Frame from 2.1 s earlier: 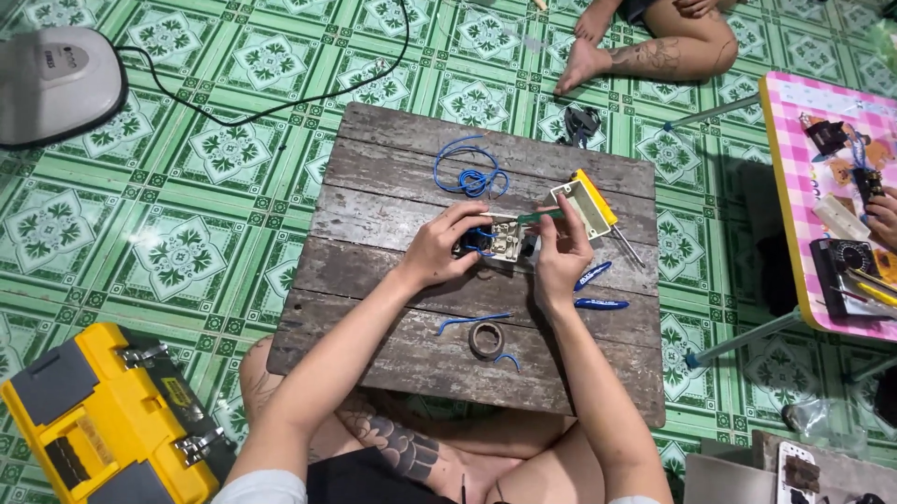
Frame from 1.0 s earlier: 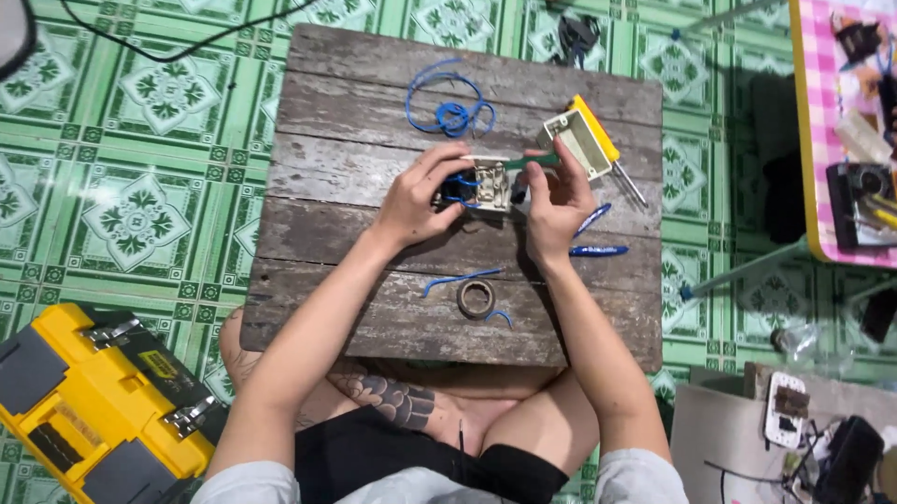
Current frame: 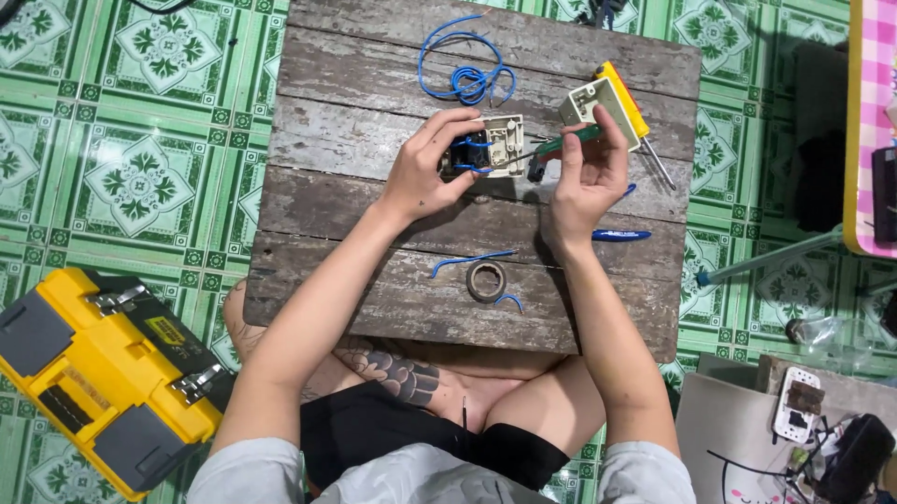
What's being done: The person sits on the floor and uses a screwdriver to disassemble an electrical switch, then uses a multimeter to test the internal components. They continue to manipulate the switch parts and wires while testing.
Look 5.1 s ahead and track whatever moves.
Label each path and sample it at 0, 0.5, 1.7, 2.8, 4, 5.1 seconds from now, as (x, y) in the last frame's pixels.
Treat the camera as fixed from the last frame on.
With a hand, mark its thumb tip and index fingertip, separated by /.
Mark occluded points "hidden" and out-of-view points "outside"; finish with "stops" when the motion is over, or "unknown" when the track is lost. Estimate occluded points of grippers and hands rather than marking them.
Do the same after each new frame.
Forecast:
white electrical switch with black module and blue wires: (485, 147) (486, 143) (483, 149) (480, 146) (480, 149) (486, 166)
small green screwdriver: (552, 144) (537, 146) (523, 151) (526, 156) (525, 151) (550, 164)
left hand: (484, 167)/(485, 126) (487, 163)/(483, 122) (483, 169)/(482, 129) (480, 171)/(473, 126) (481, 167)/(476, 128) (479, 185)/(484, 143)
right hand: (573, 133)/(601, 106) (553, 140)/(577, 114) (535, 148)/(558, 117) (535, 153)/(559, 133) (540, 150)/(572, 114) (566, 140)/(594, 104)

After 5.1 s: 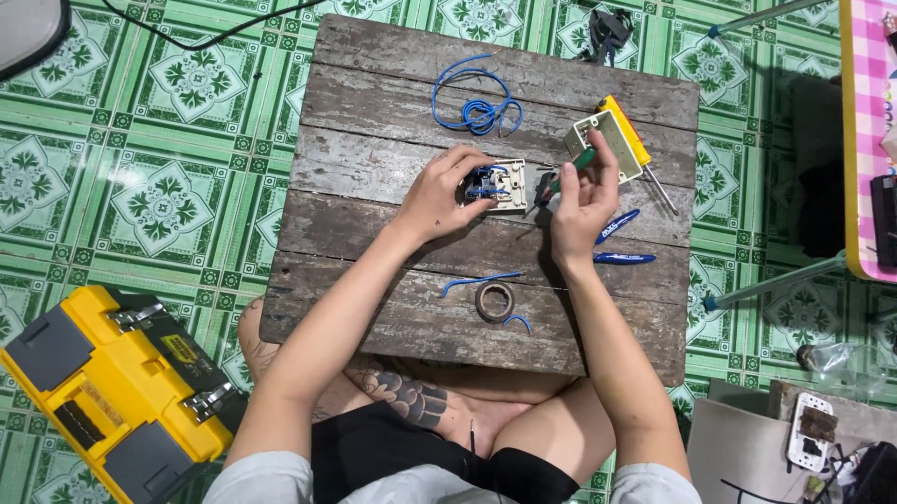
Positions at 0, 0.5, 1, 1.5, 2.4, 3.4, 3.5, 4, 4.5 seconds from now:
white electrical switch with black module and blue wires: (495, 185) (494, 187) (493, 192) (490, 190) (487, 195) (493, 194) (493, 194) (495, 196) (483, 202)
small green screwdriver: (555, 183) (553, 188) (550, 178) (537, 179) (529, 178) (535, 178) (534, 178) (536, 178) (525, 180)
left hand: (488, 203)/(493, 164) (494, 194)/(484, 186) (487, 186)/(482, 178) (486, 208)/(489, 174) (489, 207)/(482, 188) (496, 204)/(492, 182) stops
right hand: (571, 161)/(597, 129) (566, 164)/(587, 132) (555, 166)/(584, 140) (540, 169)/(576, 153) (533, 170)/(555, 167) (545, 170)/(567, 162) (543, 169)/(566, 160) (549, 169)/(568, 154) (543, 171)/(546, 161)

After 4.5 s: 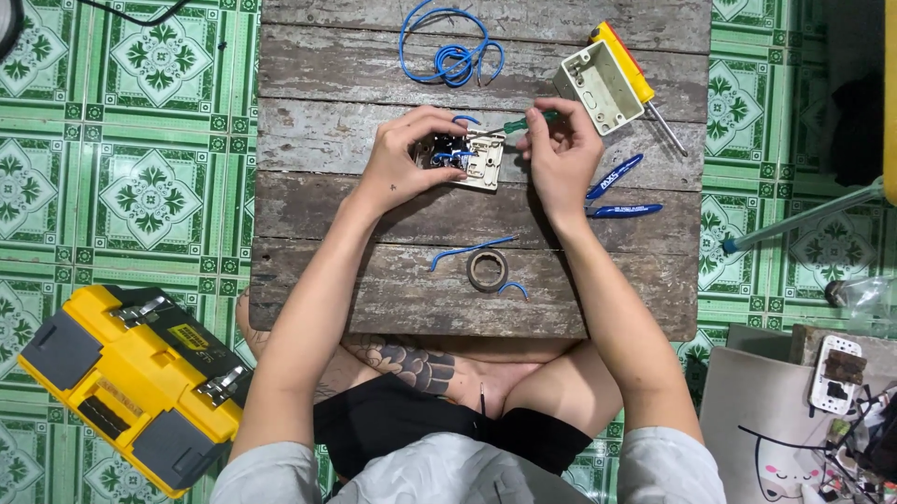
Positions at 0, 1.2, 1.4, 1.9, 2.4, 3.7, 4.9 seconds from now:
small green screwdriver: (514, 126) (502, 150) stops
left hand: (469, 171)/(467, 133) (455, 171)/(463, 133) (459, 171)/(466, 133) (466, 172)/(471, 131) (467, 170)/(468, 131) (464, 170)/(467, 130) (446, 174)/(461, 131)
right hand: (534, 112)/(537, 99) (493, 156)/(494, 148) (495, 156)/(495, 147) (507, 154)/(510, 138) (508, 154)/(508, 136) (509, 146)/(508, 140) (504, 158)/(504, 145)

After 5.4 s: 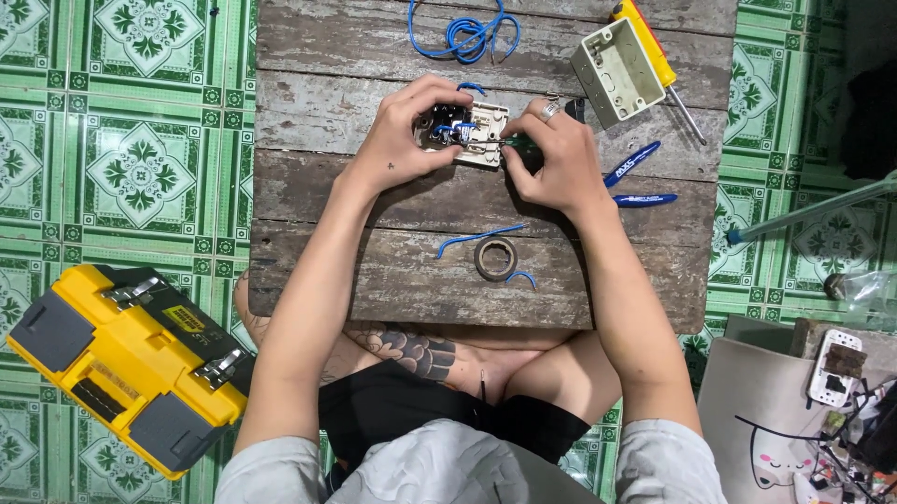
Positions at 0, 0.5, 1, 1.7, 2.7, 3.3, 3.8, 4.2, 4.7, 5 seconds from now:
white electrical switch with black module and blue wires: (467, 133) (467, 123) (483, 118) (483, 120) (483, 113) (482, 118) (482, 117) (482, 118) (474, 115) (469, 116)
left hand: (456, 151)/(471, 105) (459, 145)/(471, 95) (483, 137)/(486, 91) (487, 136)/(486, 92) (485, 134)/(482, 87) (484, 136)/(481, 89) (485, 136)/(482, 88) (486, 136)/(481, 89) (478, 131)/(472, 85) (474, 141)/(471, 89)
right hand: (509, 149)/(509, 135) (505, 146)/(509, 131) (521, 137)/(526, 125) (514, 148)/(524, 135) (516, 143)/(518, 133) (515, 145)/(518, 125) (517, 141)/(519, 131) (516, 137)/(516, 131) (512, 135)/(510, 122) (511, 145)/(511, 126)

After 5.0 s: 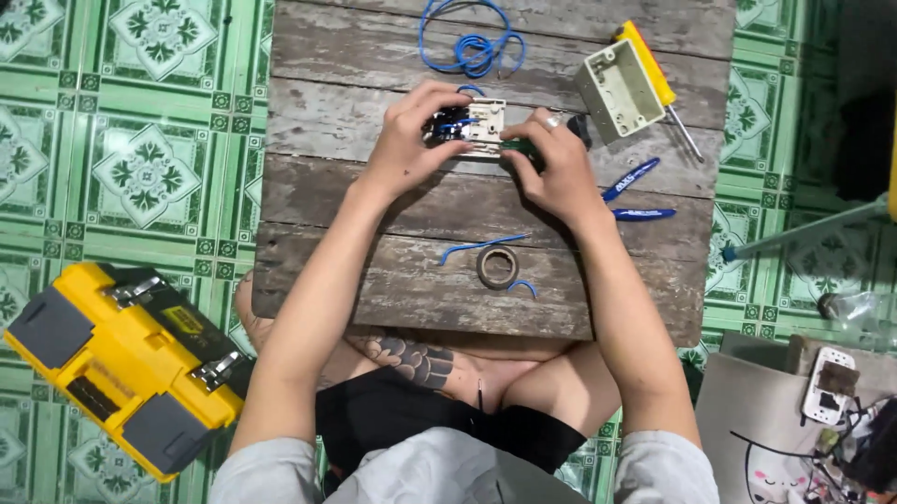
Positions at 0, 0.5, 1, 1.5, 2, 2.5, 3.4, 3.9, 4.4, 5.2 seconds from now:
white electrical switch with black module and blue wires: (468, 127) (471, 129) (469, 129) (468, 129) (467, 130) (468, 128) (484, 130) (489, 136) (468, 149) (474, 147)
small green screwdriver: (513, 144) (513, 147) (510, 147) (504, 147) (507, 146) (547, 130) (534, 136) stops
large yellow and red screwdriver: hidden hidden hidden hidden hidden hidden (674, 93) (755, 80) (531, 126) (525, 125)
left hand: (473, 151)/(471, 101) (472, 151)/(473, 102) (453, 150)/(473, 101) (451, 149)/(473, 102) (453, 147)/(470, 101) (454, 146)/(470, 104) (473, 137)/(476, 114) (478, 152)/(482, 128) (466, 169)/(479, 141) (470, 163)/(477, 145)
right hand: (508, 155)/(508, 137) (507, 160)/(510, 137) (508, 160)/(510, 138) (507, 148)/(508, 143) (508, 148)/(512, 141) (535, 122)/(544, 119) (679, 115)/(681, 88) (708, 85)/(748, 58) (503, 147)/(516, 112) (498, 143)/(510, 112)

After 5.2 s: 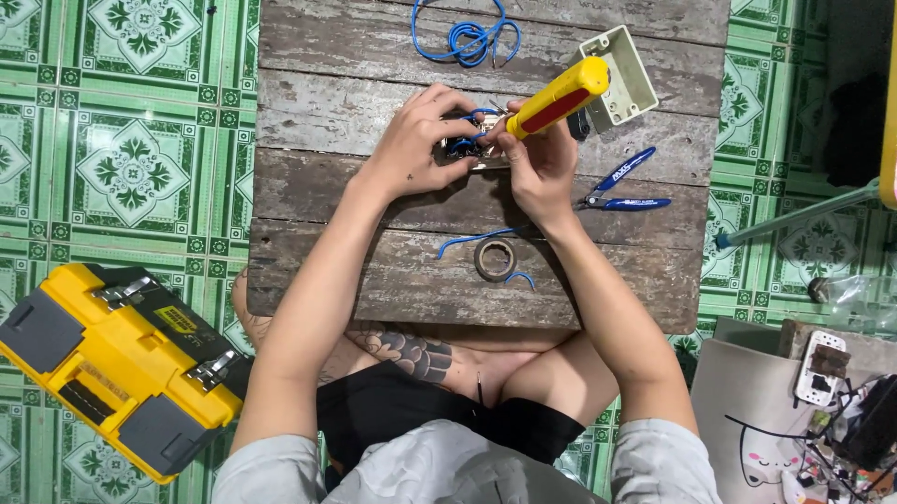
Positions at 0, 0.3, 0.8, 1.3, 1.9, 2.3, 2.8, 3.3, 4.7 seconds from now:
large yellow and red screwdriver: (530, 118) (522, 119) (508, 117) (508, 112) (520, 109) (516, 108) (523, 112) (515, 119) (545, 92)
left hand: (469, 158)/(477, 140) (469, 157)/(476, 139) (477, 155)/(475, 135) (478, 151)/(474, 135) (480, 159)/(479, 137) (479, 155)/(484, 132) (474, 153)/(482, 126) (479, 154)/(488, 124) (487, 149)/(485, 135)
right hand: (499, 137)/(511, 105) (493, 140)/(504, 104) (483, 136)/(505, 120) (484, 131)/(495, 114) (490, 129)/(504, 106) (493, 129)/(507, 107) (493, 129)/(496, 107) (479, 139)/(495, 116) (500, 136)/(525, 111)

